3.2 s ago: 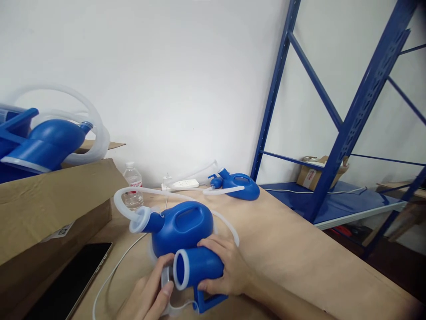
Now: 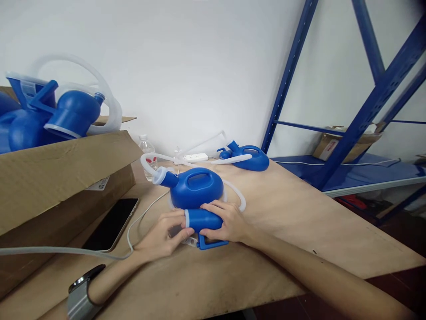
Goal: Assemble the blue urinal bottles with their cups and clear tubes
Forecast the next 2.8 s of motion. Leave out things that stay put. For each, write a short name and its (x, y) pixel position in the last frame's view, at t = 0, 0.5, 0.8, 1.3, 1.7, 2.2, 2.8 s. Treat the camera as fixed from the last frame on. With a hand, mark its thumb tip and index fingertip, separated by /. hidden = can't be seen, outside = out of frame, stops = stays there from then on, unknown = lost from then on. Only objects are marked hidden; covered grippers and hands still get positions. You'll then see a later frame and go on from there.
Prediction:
blue cup with handle: (204, 220) (214, 203) (200, 217) (184, 211) (188, 214) (186, 212) (190, 215)
white sealing ring: (187, 220) (168, 215) hidden hidden hidden hidden (159, 206)
left hand: (192, 226)/(186, 238) (179, 209)/(169, 217) (184, 223)/(183, 205) (175, 209)/(173, 199) (179, 213)/(176, 200) (178, 211)/(174, 199) (184, 215)/(179, 202)
right hand: (201, 233)/(200, 206) (211, 214)/(211, 192) (196, 240)/(203, 199) (212, 213)/(211, 202) (211, 208)/(210, 207) (211, 208)/(207, 204) (213, 201)/(210, 202)

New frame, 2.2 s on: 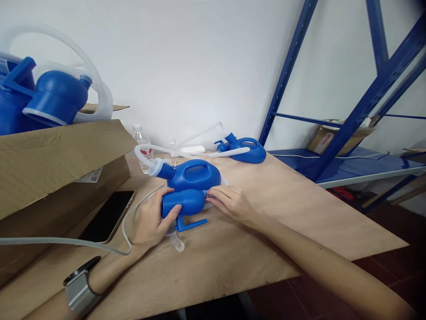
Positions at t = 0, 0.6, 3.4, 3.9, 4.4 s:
blue cup with handle: (184, 204) (188, 206) (198, 213) (197, 213) (193, 204)
left hand: (176, 203)/(172, 190) (181, 206)/(176, 193) (188, 223)/(187, 202) (185, 212)/(184, 201) (178, 190)/(179, 202)
right hand: (209, 199)/(205, 195) (211, 192)/(208, 193) (213, 207)/(206, 210) (218, 204)/(207, 205) (217, 196)/(211, 193)

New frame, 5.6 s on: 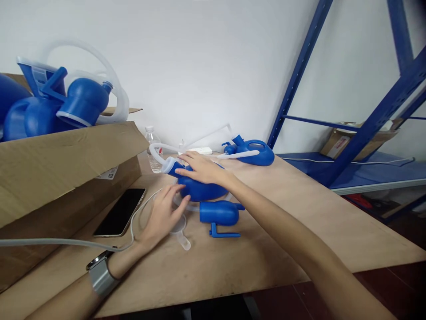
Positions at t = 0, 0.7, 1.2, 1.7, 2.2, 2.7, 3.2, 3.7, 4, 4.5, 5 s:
blue urinal bottle: (202, 186) (202, 189) (205, 189) (218, 187) stops
white sealing ring: (170, 165) (170, 165) (170, 165) (188, 167) (191, 167) (191, 164) (171, 162) (179, 201) (178, 203) (173, 213) (180, 171)
clear tube with cap: (152, 148) (155, 148) (164, 158) (178, 173) stops
left hand: (188, 195)/(187, 187) (173, 166)/(172, 158) unknown
right hand: (177, 172)/(175, 159) (177, 179)/(181, 165) (180, 181)/(183, 173) (192, 181)/(195, 173) (191, 185)/(196, 171) (191, 185)/(195, 170) (191, 186)/(194, 172) (191, 183)/(198, 171) (193, 182)/(193, 165) stops

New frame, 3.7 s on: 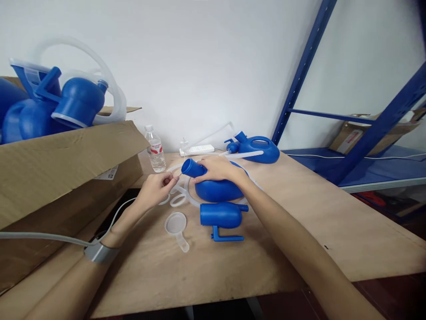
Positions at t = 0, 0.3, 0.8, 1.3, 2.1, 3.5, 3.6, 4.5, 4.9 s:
blue urinal bottle: (218, 188) (218, 188) (219, 187) (219, 188) (216, 190) (217, 190) (217, 190) (223, 178) (223, 178)
blue cup with handle: (221, 215) (221, 215) (221, 215) (221, 215) (221, 215) (221, 215) (221, 215) (218, 216) (225, 192)
white sealing ring: (162, 200) (162, 200) (162, 200) (162, 200) hidden hidden hidden (167, 196) (188, 182)
white sealing ring: (178, 201) (177, 203) (172, 213) (179, 171) (182, 166) (181, 168) (181, 168) (183, 164) (183, 164)
left hand: (180, 177)/(171, 188) (187, 204)/(185, 199) (179, 207)/(186, 203) (174, 172)/(170, 173) (188, 176)/(184, 160) (181, 158)/(186, 160) (181, 158)/(186, 160) (172, 201)/(174, 195) (187, 186)/(195, 175)
right hand: (191, 182)/(197, 170) (192, 181)/(193, 164) (192, 180)/(195, 165) (191, 180)/(195, 165) (188, 181)/(186, 160) (187, 181)/(181, 157) (187, 181)/(181, 157) (216, 235)/(200, 202) (224, 209)/(216, 177)

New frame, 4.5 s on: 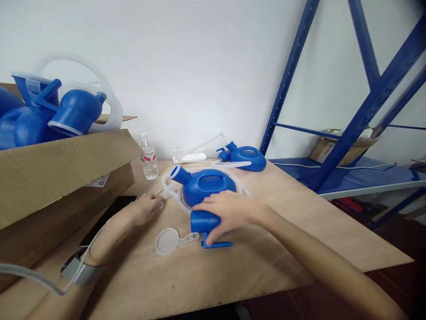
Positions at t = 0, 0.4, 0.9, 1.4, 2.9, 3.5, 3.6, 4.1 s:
blue cup with handle: (208, 222) (215, 199) (208, 214) (212, 217) (209, 224) (212, 228) stops
clear lid with strap: (167, 241) (167, 241) (167, 241) hidden (189, 211) (196, 222) (196, 218) (198, 216)
white sealing ring: (158, 204) (179, 189) (193, 206) (199, 208) (192, 210) hidden hidden hidden
left hand: (163, 208)/(165, 203) (179, 193)/(186, 182) (200, 212)/(200, 189) (205, 214)/(204, 187) (208, 218)/(198, 185) (207, 223)/(208, 190) (207, 228)/(211, 197) (202, 211)/(199, 225)
right hand: (206, 240)/(191, 208) (213, 214)/(207, 184) (206, 231)/(202, 192) (207, 235)/(202, 191) (209, 212)/(201, 208) (207, 210)/(208, 210) (209, 209)/(207, 208) (211, 208)/(204, 208)

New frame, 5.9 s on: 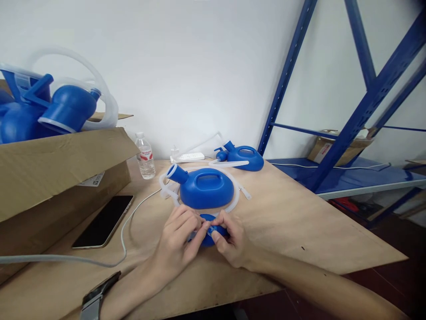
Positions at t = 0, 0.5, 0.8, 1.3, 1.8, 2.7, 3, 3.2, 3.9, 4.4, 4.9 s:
blue cup with handle: (210, 230) (209, 228) (212, 221) (212, 219) (212, 219) (216, 214) (272, 190) (269, 185) (262, 176) stops
clear lid with strap: (200, 227) (194, 226) (195, 218) (195, 215) (194, 214) (199, 209) (253, 191) (253, 184) (248, 177) stops
clear tube with cap: (162, 180) (162, 180) (162, 180) (162, 180) (162, 180) (162, 180) (162, 180) (166, 187) (162, 193) (168, 184) (163, 153)
left hand: (206, 223)/(200, 237) (204, 217)/(197, 230) (203, 220)/(206, 202) (202, 218)/(203, 195) (205, 228)/(204, 188) (203, 220)/(200, 187) (165, 189)/(164, 199) (159, 193)/(168, 179) (159, 184)/(161, 186) (172, 187)/(174, 187) (162, 157)/(162, 155)
right hand: (210, 231)/(211, 230) (209, 224)/(211, 221) (216, 202)/(220, 207) (207, 206)/(217, 206) (208, 203)/(219, 206) (215, 197)/(221, 200) (257, 177)/(261, 179) (259, 172)/(260, 176) (211, 187)/(209, 172) (211, 193)/(213, 174) (212, 196)/(214, 183)

